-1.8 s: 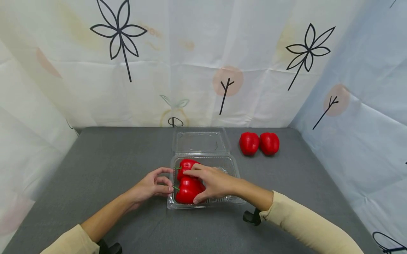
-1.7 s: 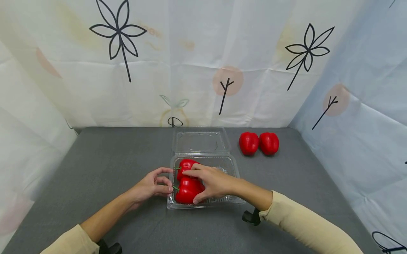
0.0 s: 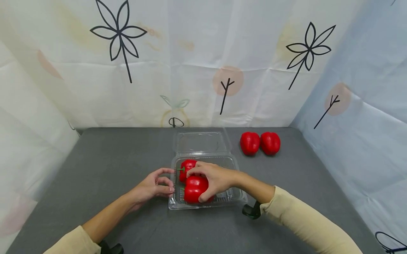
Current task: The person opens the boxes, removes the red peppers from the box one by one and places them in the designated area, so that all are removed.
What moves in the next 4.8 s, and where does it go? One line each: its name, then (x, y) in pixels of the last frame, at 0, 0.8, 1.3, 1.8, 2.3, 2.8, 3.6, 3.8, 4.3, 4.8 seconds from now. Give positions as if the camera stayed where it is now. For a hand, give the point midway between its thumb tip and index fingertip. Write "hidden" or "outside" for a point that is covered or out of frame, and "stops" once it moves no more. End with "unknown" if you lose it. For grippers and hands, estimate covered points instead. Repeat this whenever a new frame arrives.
red bell pepper: (198, 190) (224, 184) (242, 175) (263, 166) (276, 164) (282, 165) stops
right hand: (192, 190) (219, 184) (237, 173) (261, 163) (275, 160) (282, 161) (286, 161) (286, 161) (281, 155) (253, 150)

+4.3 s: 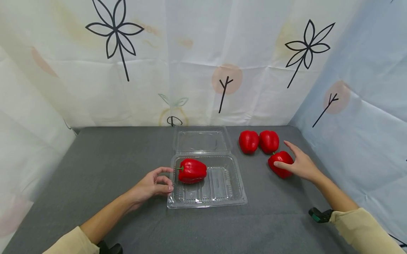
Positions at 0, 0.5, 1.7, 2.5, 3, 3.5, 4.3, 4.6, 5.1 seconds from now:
red bell pepper: (192, 171) (192, 171) (192, 171) (190, 173) (190, 175) (194, 175) (225, 164) (239, 157) (253, 155)
right hand: (280, 153) (252, 149) (200, 169) (190, 174) (191, 174) (195, 173) (227, 164) (242, 156) (259, 153)

